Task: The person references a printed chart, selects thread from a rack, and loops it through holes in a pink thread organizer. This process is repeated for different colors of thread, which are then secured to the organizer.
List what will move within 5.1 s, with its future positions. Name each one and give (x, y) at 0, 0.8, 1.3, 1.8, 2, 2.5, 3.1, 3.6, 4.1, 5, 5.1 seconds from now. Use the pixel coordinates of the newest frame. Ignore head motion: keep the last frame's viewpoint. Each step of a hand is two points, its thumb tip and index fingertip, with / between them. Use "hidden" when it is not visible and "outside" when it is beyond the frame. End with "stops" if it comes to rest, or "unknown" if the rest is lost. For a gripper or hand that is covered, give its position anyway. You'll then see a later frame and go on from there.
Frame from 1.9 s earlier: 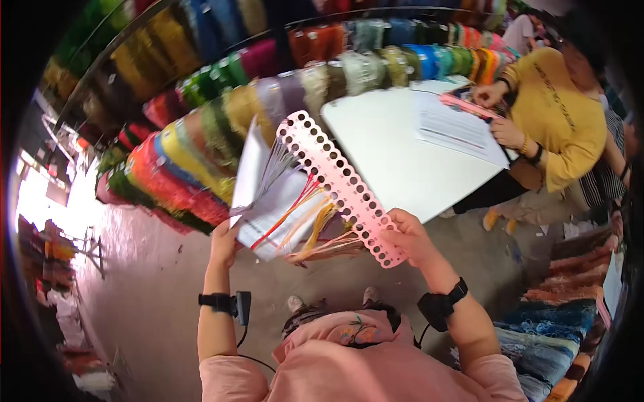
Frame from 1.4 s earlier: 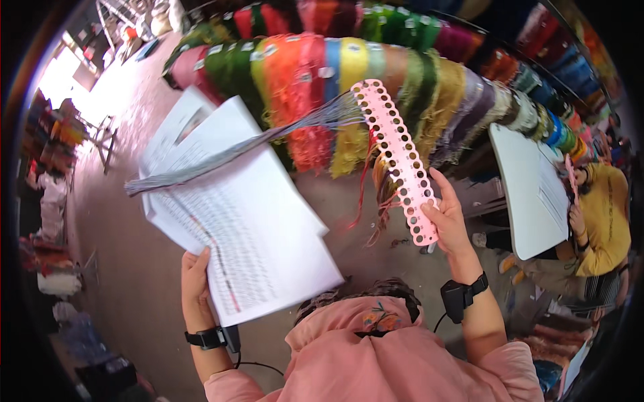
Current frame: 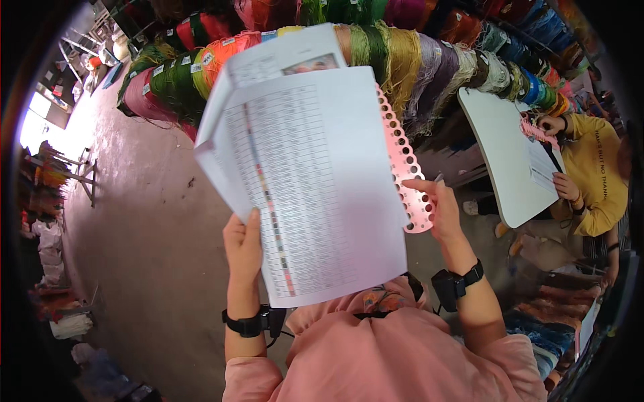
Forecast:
printed chart sheets: (314, 181) (373, 195) (373, 193) (378, 191) (380, 186) (424, 173) (487, 171) (478, 139) stops
pink thread organizer: (402, 166) hidden hidden hidden hidden (492, 209) (543, 186) (514, 162) (515, 134) stops
left hand: (253, 212)/(261, 203) (316, 226)/(323, 213) (337, 231)/(340, 216) (346, 230)/(345, 213) (346, 227)/(346, 211) (394, 203)/(394, 190) (475, 171)/(472, 167) (444, 122)/(443, 124) (515, 30)/(513, 32) outside outside
right hand: (438, 177)/(407, 185) (438, 214)/(429, 206) (442, 213)/(433, 205) (445, 214)/(436, 207) unknown

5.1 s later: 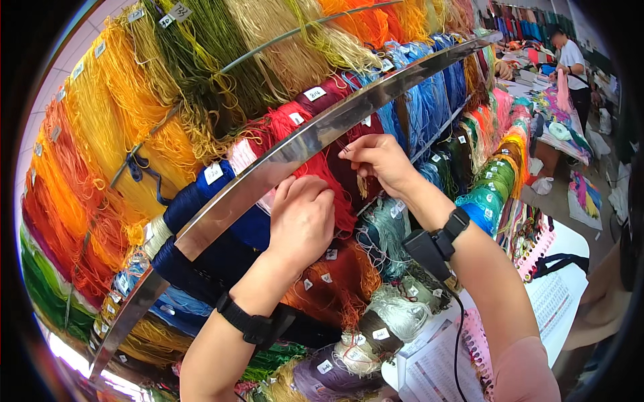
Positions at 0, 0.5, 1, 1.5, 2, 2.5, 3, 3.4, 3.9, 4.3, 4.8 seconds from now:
burgundy thread bunch: hidden (338, 168) (335, 172) (331, 179) (265, 292) (288, 305) (346, 334) (330, 287) (344, 280) (344, 174) (278, 320)
left hand: (327, 207)/(328, 195) (325, 141)/(335, 139) (321, 158)/(329, 157) (317, 146)/(326, 147) outside (214, 319)/(225, 334) (312, 268)/(326, 273) (309, 271)/(323, 280) (321, 255)/(334, 265) (322, 175)/(331, 174) (271, 379)/(272, 385)
right hand: (348, 153)/(346, 153) (346, 166)/(339, 172) (345, 169)/(336, 174) (341, 179)/(334, 184) (333, 153)/(331, 149) (352, 152)/(351, 153) (338, 150)/(340, 146) (349, 148)/(347, 151) (356, 144)/(353, 148) (354, 156)/(348, 165) (378, 210)/(373, 211)

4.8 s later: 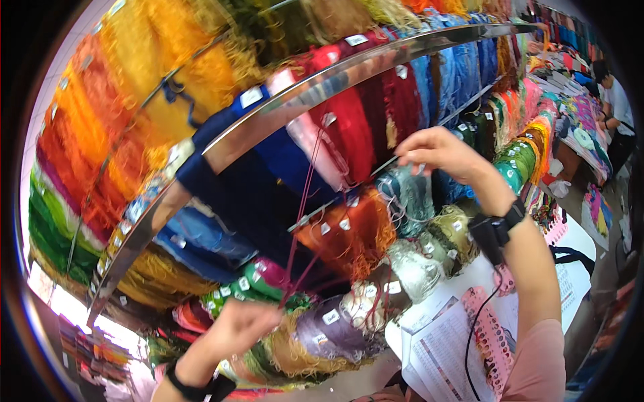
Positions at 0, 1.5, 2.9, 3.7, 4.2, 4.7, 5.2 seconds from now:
printed chart sheets: (445, 350) outside (442, 390) (457, 365) stops
burgundy thread bunch: (294, 256) outside outside outside outside outside outside
left hand: (277, 320)/(276, 327) outside outside outside outside outside outside
right hand: (408, 156)/(402, 158) (431, 368)/(427, 363) (454, 345)/(456, 343) outside unknown

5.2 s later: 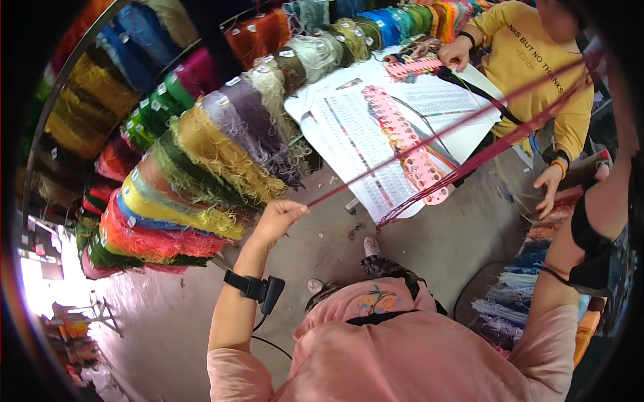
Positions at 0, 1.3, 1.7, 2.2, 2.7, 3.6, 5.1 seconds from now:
pink thread organizer: (406, 143) (401, 134) (400, 128) (394, 122) (389, 118) (386, 116) (394, 112)
burgundy thread bunch: (453, 129) (444, 166) (445, 163) (387, 151) (370, 151) (291, 118) (293, 147)
left hand: (304, 210)/(306, 214) (404, 193)/(407, 185) (407, 181)/(413, 183) (369, 155)/(372, 156) (355, 151)/(358, 160) (169, 99)/(173, 104) (378, 194)/(369, 185)

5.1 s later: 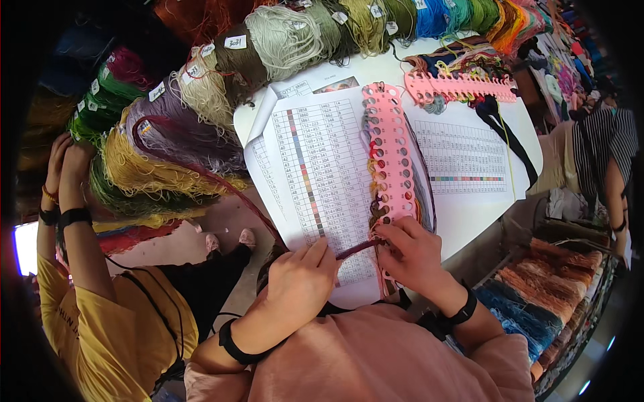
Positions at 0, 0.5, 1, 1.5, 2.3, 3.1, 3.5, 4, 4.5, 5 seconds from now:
pink thread organizer: (391, 166) (392, 166) (401, 174) (404, 171) (402, 170) (329, 179) stops
burgundy thread bunch: (236, 193) (234, 196) (225, 195) (238, 188) (225, 176) (121, 147) stops
left hand: (333, 269)/(326, 255) (331, 265)/(335, 234) (344, 254)/(342, 229) (348, 246)/(351, 227) (310, 249)/(315, 234) (71, 165)/(73, 156) (78, 171)/(79, 166) (73, 188)/(72, 179) (67, 151)/(74, 149) (63, 157)/(67, 152)
right hand: (384, 248)/(382, 230) (386, 247)/(382, 232) (395, 233)/(388, 223) (400, 232)/(395, 221) (347, 232)/(337, 215) (114, 221)/(114, 210) (79, 145)/(84, 148) (84, 142)/(86, 143) (71, 160)/(71, 164) (71, 165)/(73, 168)

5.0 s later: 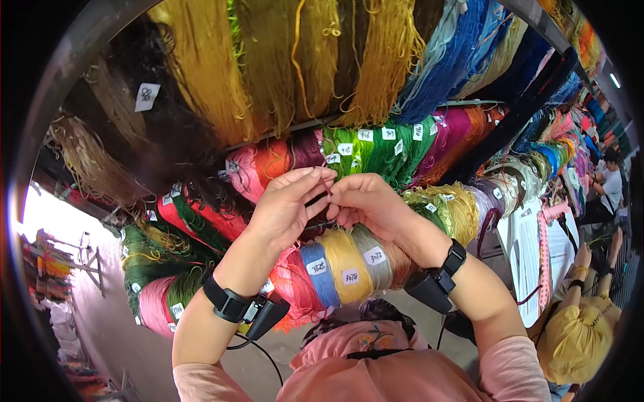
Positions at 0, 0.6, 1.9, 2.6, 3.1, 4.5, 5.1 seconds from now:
dark maroon thread bunch: (328, 189) (306, 211) (311, 172) (317, 176) (194, 238) (381, 388) (408, 349)
left hand: (314, 171)/(328, 170) (290, 194)/(297, 199) (302, 162)/(307, 167) (310, 168)/(310, 168) (142, 319)/(147, 323) outside/(347, 400) outside
right hand: (337, 194)/(333, 199) (321, 201)/(317, 205) (328, 165)/(323, 170) (327, 165)/(324, 173) (322, 168)/(316, 170) (402, 369)/(398, 367) (406, 341)/(403, 343)

